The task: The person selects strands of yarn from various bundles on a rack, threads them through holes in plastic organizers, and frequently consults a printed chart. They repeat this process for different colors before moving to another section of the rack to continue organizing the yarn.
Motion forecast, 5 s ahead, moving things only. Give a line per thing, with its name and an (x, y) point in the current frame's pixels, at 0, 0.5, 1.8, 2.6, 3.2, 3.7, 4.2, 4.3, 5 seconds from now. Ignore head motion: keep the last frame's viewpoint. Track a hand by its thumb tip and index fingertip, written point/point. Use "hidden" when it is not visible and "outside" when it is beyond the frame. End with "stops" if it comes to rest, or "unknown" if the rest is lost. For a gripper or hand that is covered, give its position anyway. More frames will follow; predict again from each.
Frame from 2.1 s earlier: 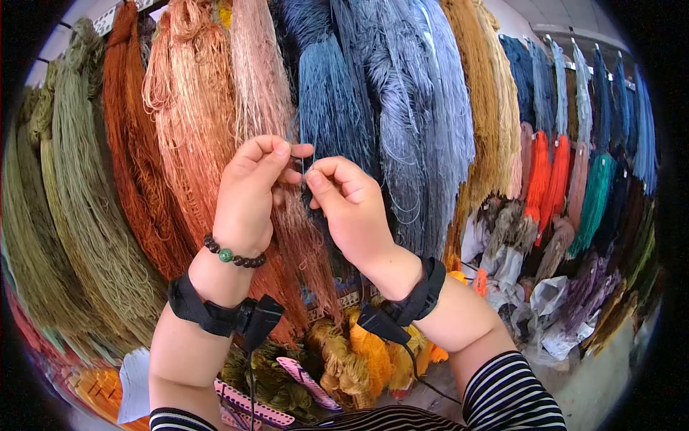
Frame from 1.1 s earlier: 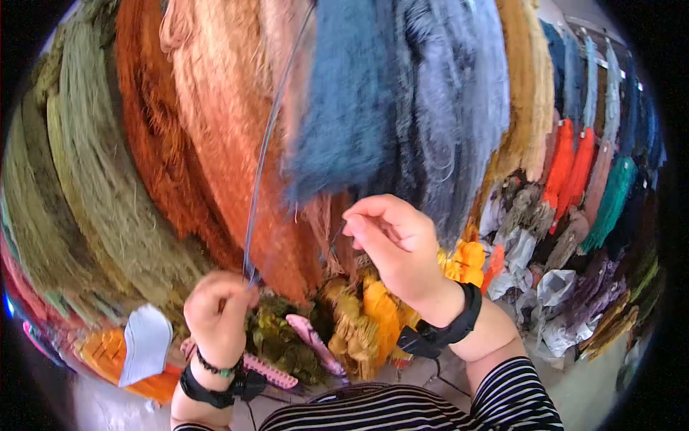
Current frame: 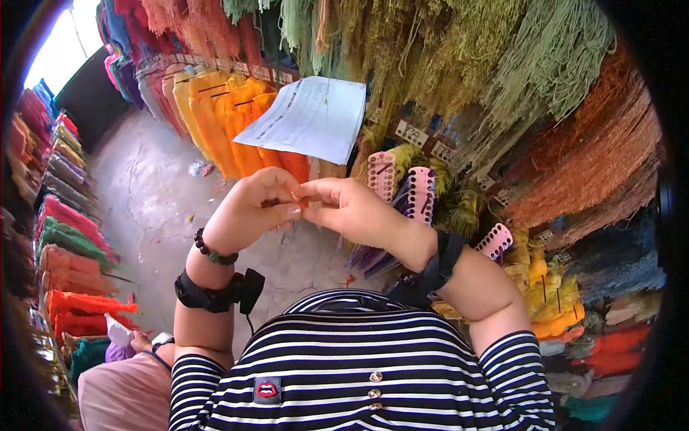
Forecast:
blue yarn strands: (300, 201) (338, 196) (367, 138) (316, 164) (312, 181) (277, 177) (205, 162) (221, 163) (178, 177)
left hand: (297, 207)/(295, 197) (336, 194)/(330, 183) (281, 241)/(279, 228) (271, 175)/(278, 190) (245, 167)/(253, 182) (158, 119)/(170, 116) (140, 131)/(145, 131) (146, 134)/(149, 135) (164, 149)/(168, 155)
right hand: (304, 213)/(291, 193) (348, 199)/(347, 202) (412, 106)/(404, 121) (358, 163)/(358, 169) (369, 192)/(367, 198) (386, 249)/(382, 255) (446, 266)/(441, 267) (469, 271)/(467, 271) (503, 285)/(502, 279)

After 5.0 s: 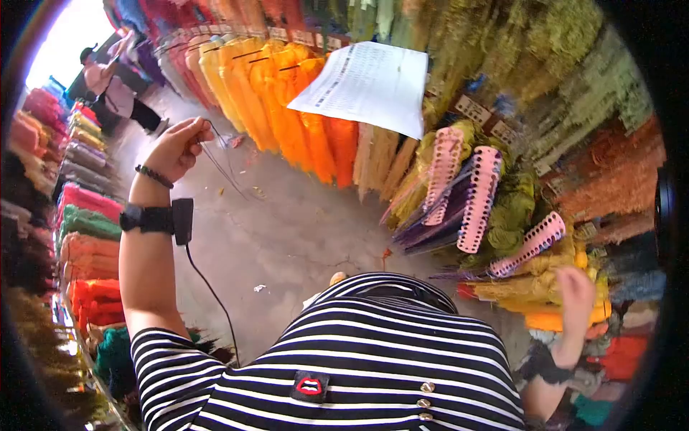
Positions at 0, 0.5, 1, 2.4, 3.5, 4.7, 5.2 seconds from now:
blue yarn strands: (219, 151) (334, 181) (261, 172) (347, 203) (371, 187) (365, 180) (438, 250)
left hand: (199, 119)/(206, 126) (312, 166)/(326, 179) (230, 142)/(242, 160) (349, 184)/(344, 204) (368, 192)/(369, 205) (364, 182)/(370, 192) (397, 235)/(404, 239)
right hand: (561, 277)/(559, 271) (346, 150)/(350, 144) (412, 202)/(407, 206) (359, 189)/(353, 172) (379, 194)/(377, 183) (372, 170)/(371, 174) (492, 241)/(492, 242)

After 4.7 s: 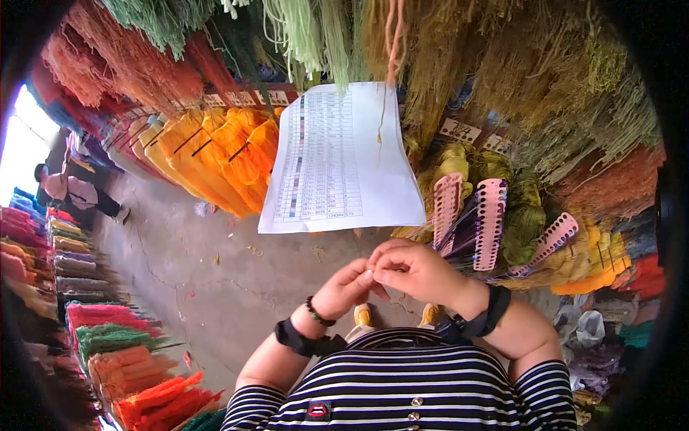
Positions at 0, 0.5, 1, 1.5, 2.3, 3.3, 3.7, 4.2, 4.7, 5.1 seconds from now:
blue yarn strands: (372, 276) (466, 307) (589, 364) (572, 381) (586, 349) (478, 233) (452, 212) stops
pink plastic yarn organizer: (446, 210) (446, 210) (446, 210) (446, 210) (446, 210) (448, 204) (443, 192) stops
left hand: (370, 272)/(379, 278) (417, 298)/(423, 295) (439, 272)/(443, 271) (452, 277)/(456, 275) (437, 267)/(436, 264) (436, 209)/(430, 197) (430, 208)/(425, 186) (436, 207)/(436, 178) (412, 206)/(412, 189) (420, 215)/(414, 195)
right hand: (380, 273)/(380, 275) (515, 293)/(515, 293) (622, 356)/(624, 355) (624, 364)/(625, 361) (623, 342)/(624, 339) (475, 241)/(471, 236) (450, 209)/(445, 209) (452, 207)/(450, 212) (455, 210)/(452, 208) (453, 215)/(453, 212)

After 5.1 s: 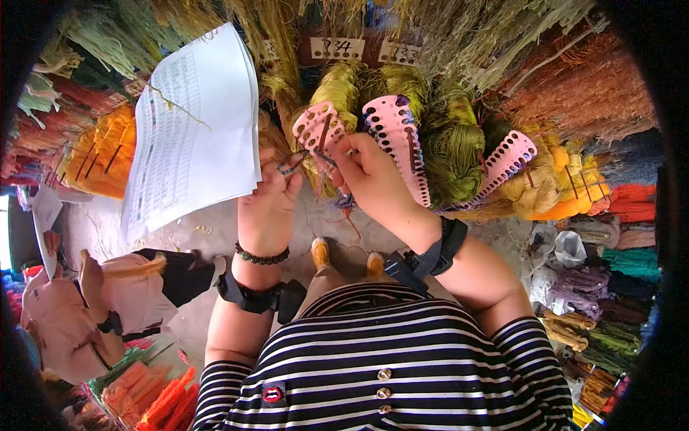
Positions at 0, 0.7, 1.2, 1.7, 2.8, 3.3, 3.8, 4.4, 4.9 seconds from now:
blue yarn strands: (301, 158) (315, 187) (288, 189) (281, 202) (306, 189) (363, 184) hidden hidden hidden
printed paper chart: (196, 129) (196, 129) (196, 129) (196, 129) (196, 129) (196, 129) (166, 177) (270, 233) (258, 234)
pink plastic yarn organizer: (321, 135) (323, 145) (324, 148) (326, 155) (329, 152) (322, 173) (322, 173) hidden hidden
left hand: (278, 171)/(268, 147) (301, 189)/(288, 151) (275, 219)/(260, 196) (250, 227)/(259, 221) (275, 332)/(266, 324) (189, 269)/(220, 241) (250, 293)/(263, 272) (163, 269)/(186, 229) (163, 263)/(164, 224)
right hand: (339, 156)/(341, 152) (346, 155)/(355, 141) (340, 143)/(345, 141) (333, 147)/(343, 138) (335, 142)/(344, 131) (315, 239)/(310, 233) (208, 197)/(205, 200) (383, 249)/(373, 247) (368, 229)/(354, 213)

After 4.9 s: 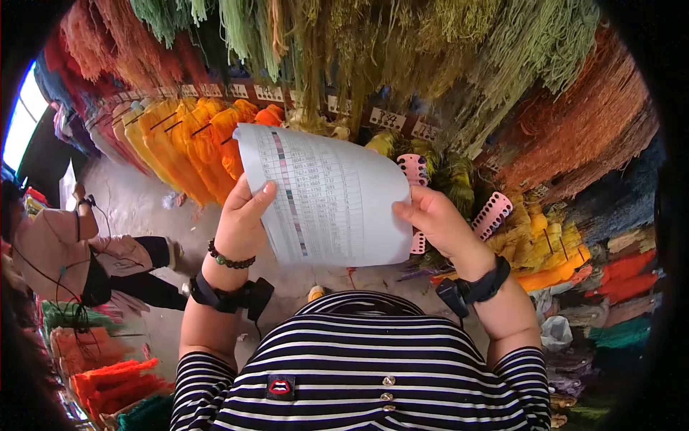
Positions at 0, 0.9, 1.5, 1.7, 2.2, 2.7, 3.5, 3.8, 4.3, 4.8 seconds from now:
printed paper chart: (328, 198) (269, 131) (274, 133) (274, 132) (273, 133) (273, 128) stops
left hand: (270, 185)/(279, 166) (230, 132)/(240, 122) (239, 138)/(249, 132) (239, 137)/(248, 132) (236, 130)/(247, 128) (237, 127)/(246, 127) (244, 131)/(250, 125) (243, 130)/(250, 125) (244, 130)/(249, 123) (246, 152)/(243, 126)
right hand: (395, 205)/(387, 201) (325, 136)/(326, 126) (331, 133)/(335, 132) (331, 133)/(333, 133) (332, 136)/(333, 136) (331, 135)/(331, 134) (332, 133)/(334, 135) (329, 140)/(330, 139) (331, 139)/(332, 139) (332, 135)/(331, 132)

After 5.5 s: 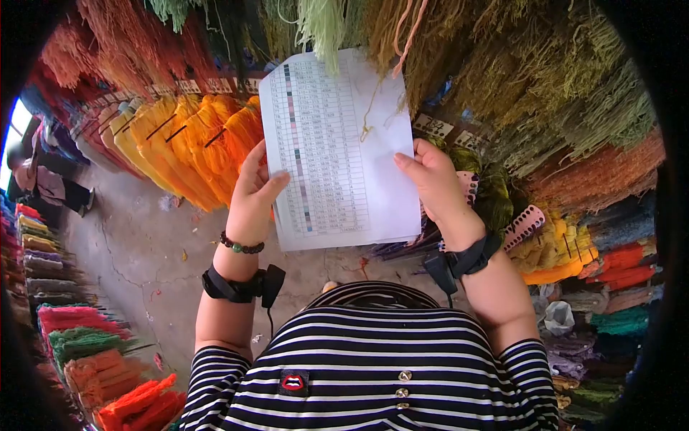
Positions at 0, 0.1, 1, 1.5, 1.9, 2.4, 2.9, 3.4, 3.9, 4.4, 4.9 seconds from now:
printed paper chart: (341, 151) (341, 152) (369, 283) (431, 334) (482, 328) (509, 329) (550, 330) (530, 320) (461, 340) (439, 305) (460, 313)
left hand: (285, 177)/(274, 142) (282, 171)/(274, 143) (313, 303)/(312, 282) (383, 362)/(379, 341) (432, 350)/(434, 329) (459, 343)/(462, 326) (454, 341)/(462, 325) (417, 273)/(416, 253) (398, 327)/(404, 315) (356, 311)/(374, 302) (368, 332)/(380, 304)
right hand: (397, 158)/(392, 152) (396, 158)/(391, 151) (429, 279)/(419, 269) (485, 324)/(477, 325) (518, 336)/(518, 335) (554, 321)/(551, 325) (626, 286)/(627, 277) unknown

